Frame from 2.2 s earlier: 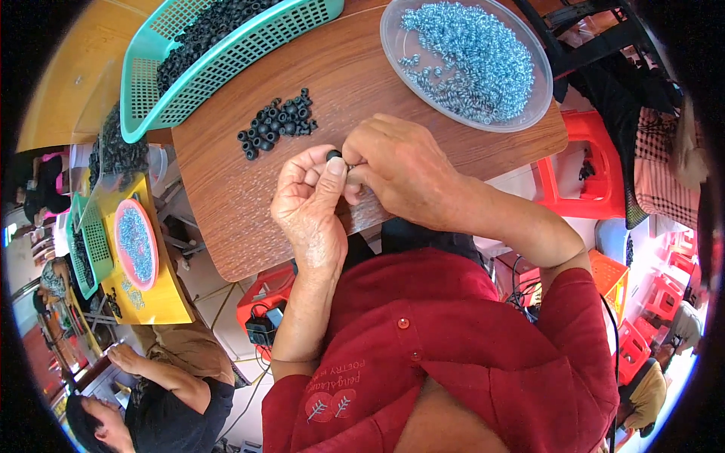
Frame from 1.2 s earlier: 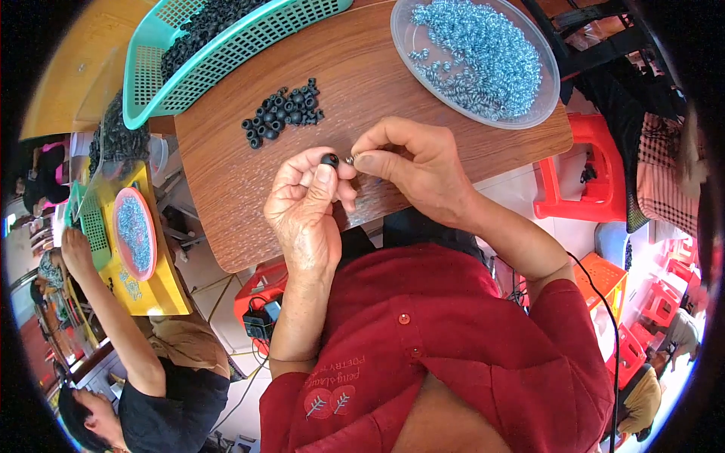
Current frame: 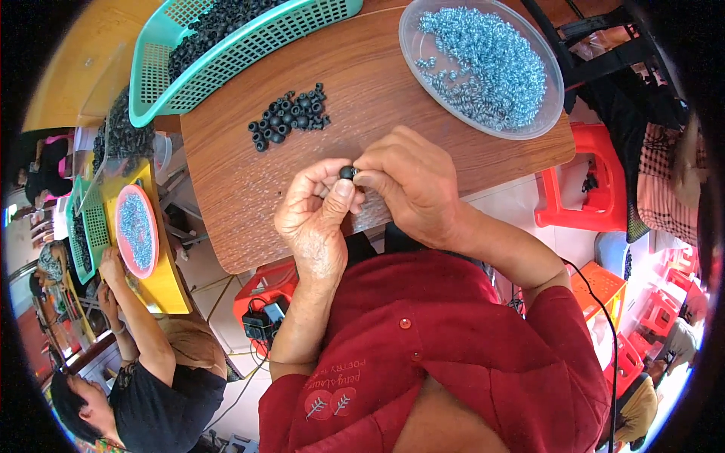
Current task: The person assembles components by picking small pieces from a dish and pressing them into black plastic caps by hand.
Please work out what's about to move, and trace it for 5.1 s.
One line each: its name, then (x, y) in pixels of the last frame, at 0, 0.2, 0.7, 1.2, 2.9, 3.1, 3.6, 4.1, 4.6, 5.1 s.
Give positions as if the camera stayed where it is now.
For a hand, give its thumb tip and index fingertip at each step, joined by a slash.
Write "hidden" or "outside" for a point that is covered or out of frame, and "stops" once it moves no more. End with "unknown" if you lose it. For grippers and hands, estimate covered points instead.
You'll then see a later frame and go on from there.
round black plastic cap: (347, 173) (346, 174) (326, 168) (315, 171) (348, 175) (351, 171) (365, 182) (345, 167) hidden hidden
round black plastic cap: (261, 145) (261, 145) (261, 145) (261, 145) (261, 145) (261, 145) (261, 145) (261, 145) (261, 145) (272, 155)
left hand: (348, 181)/(340, 164) (346, 181)/(340, 163) (323, 177)/(320, 161) (311, 178)/(311, 166) (345, 176)/(346, 163) (347, 177)/(347, 164) (362, 188)/(361, 176) (340, 172)/(309, 149) (260, 162)/(245, 154) (274, 163)/(264, 160)
right hand: (365, 176)/(371, 172) (361, 179)/(363, 169) (354, 188)/(342, 167) (332, 126)/(333, 113) (365, 176)/(356, 167) (364, 172)/(356, 156) (373, 196)/(356, 177) (356, 183)/(336, 165) (420, 16)/(407, 6) outside

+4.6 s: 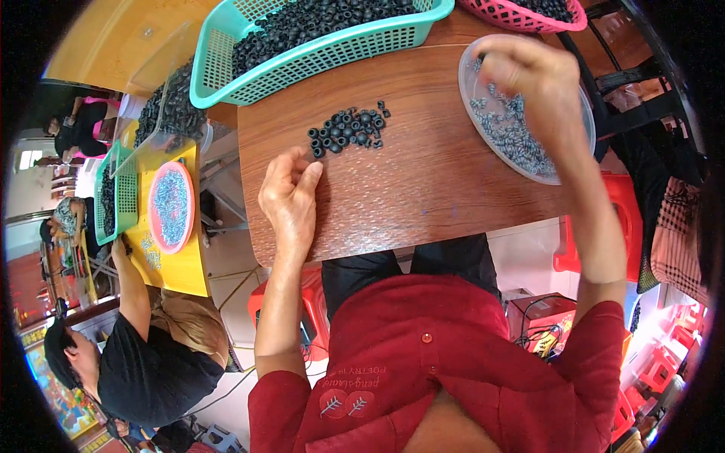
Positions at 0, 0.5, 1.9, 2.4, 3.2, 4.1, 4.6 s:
round black plastic cap: (318, 153) (329, 163) (396, 186) (381, 186) (389, 188) stops
left hand: (316, 168)/(303, 157) (329, 171)/(320, 167) (389, 186)/(401, 182) (373, 187)/(382, 182) (381, 190)/(387, 182) stops
right hand: (485, 64)/(474, 52) outside (408, 197)/(403, 186) (399, 110)/(401, 105) (510, 91)/(499, 81) (492, 83)/(485, 77) (493, 93)/(496, 87)

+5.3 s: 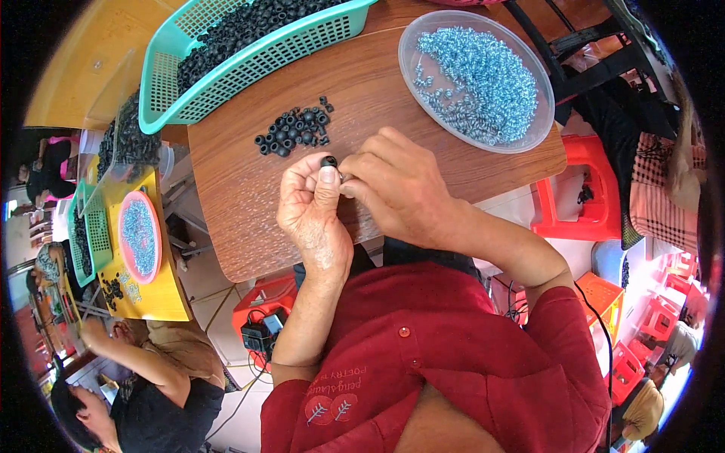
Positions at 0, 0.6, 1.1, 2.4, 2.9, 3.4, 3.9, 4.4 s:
round black plastic cap: (328, 163) (341, 173) (343, 176) (321, 180) (318, 178) (315, 160) (319, 168) (323, 168)
small black plastic plug: (330, 108) (330, 108) (330, 108) (330, 108) (300, 94) (308, 161) (325, 181) hidden
left hand: (330, 172)/(323, 162) (339, 181)/(336, 167) (342, 185)/(339, 168) (310, 185)/(319, 173) (308, 186)/(317, 173) (309, 167)/(313, 157) (312, 174)/(310, 166) (318, 175)/(317, 164)
right hand: (354, 185)/(355, 173) (365, 179)/(365, 174) (363, 183)/(359, 174) (342, 96)/(337, 91) (322, 96)/(316, 95) (340, 167)/(340, 157) (342, 190)/(343, 179) (345, 194)/(344, 186)

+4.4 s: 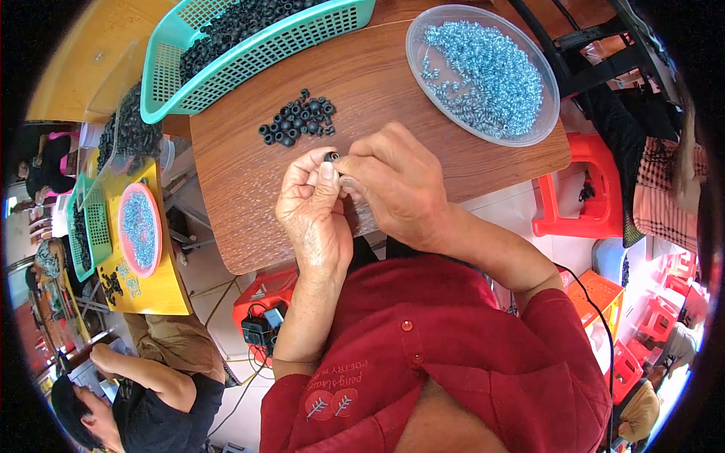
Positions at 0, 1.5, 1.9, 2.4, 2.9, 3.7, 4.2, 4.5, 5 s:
round black plastic cap: (331, 157) hidden (361, 175) (361, 182) (364, 185) (351, 180) (361, 190) (365, 193) (364, 172)
right hand: (354, 183)/(353, 175) (376, 181)/(368, 164) (378, 178)/(370, 166) (374, 180)/(371, 169) (366, 188)/(365, 180) (355, 183)/(339, 185) (370, 204)/(353, 187) (381, 202)/(358, 190) (372, 182)/(362, 173)

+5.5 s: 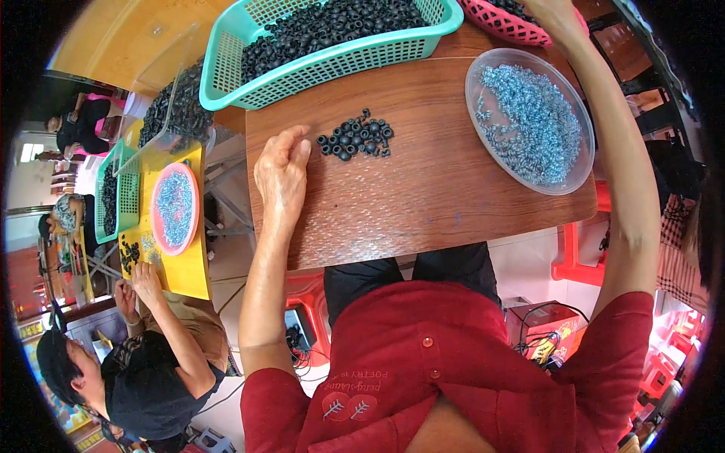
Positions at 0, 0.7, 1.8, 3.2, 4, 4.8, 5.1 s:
round black plastic cap: (323, 140) (326, 140) hidden (372, 172) (385, 186) (386, 187) (392, 191)
small metal spring: hidden hidden (484, 115) (387, 149) (396, 181) (398, 193) (401, 192)
left hand: (314, 140)/(311, 126) (318, 144)/(314, 138) (409, 183)/(412, 166) (369, 175)/(372, 176) (381, 183)/(389, 177) (380, 191)/(386, 179) (388, 196)/(391, 184)
right hand: outside (496, 65)/(491, 58) (494, 123)/(498, 121) (397, 151)/(399, 145) (406, 185)/(403, 182) (410, 198)/(408, 190) (411, 198)/(413, 192)

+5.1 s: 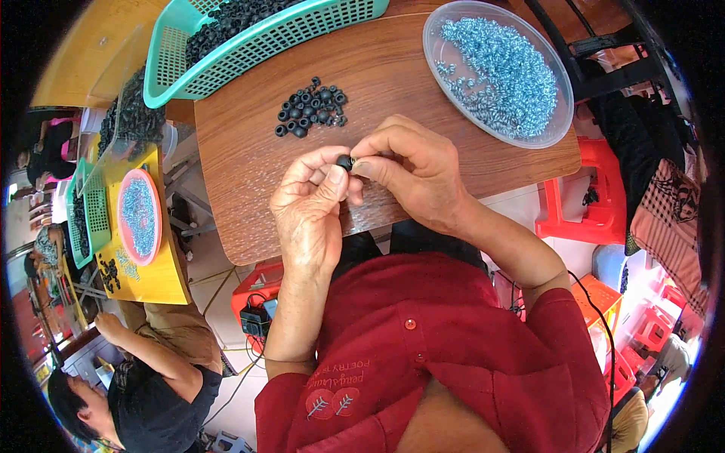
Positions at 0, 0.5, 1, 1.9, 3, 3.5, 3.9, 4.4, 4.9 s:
round black plastic cap: (343, 163) (351, 168) (330, 162) hidden (355, 173) (364, 174) (366, 177) (372, 180) (370, 167)
small black plastic plug: (316, 80) (316, 80) hidden hidden (367, 175) hidden hidden hidden hidden
left hand: (339, 169)/(341, 155) (349, 175)/(351, 158) (323, 166)/(329, 155) unknown
right hand: (365, 167)/(366, 160) (360, 170)/(367, 162) (310, 72)/(321, 68) (321, 66)/(322, 67) (378, 174)/(370, 173) (379, 173)/(379, 173) (377, 174)/(371, 165) (372, 178)/(372, 179) (379, 180)/(364, 174)

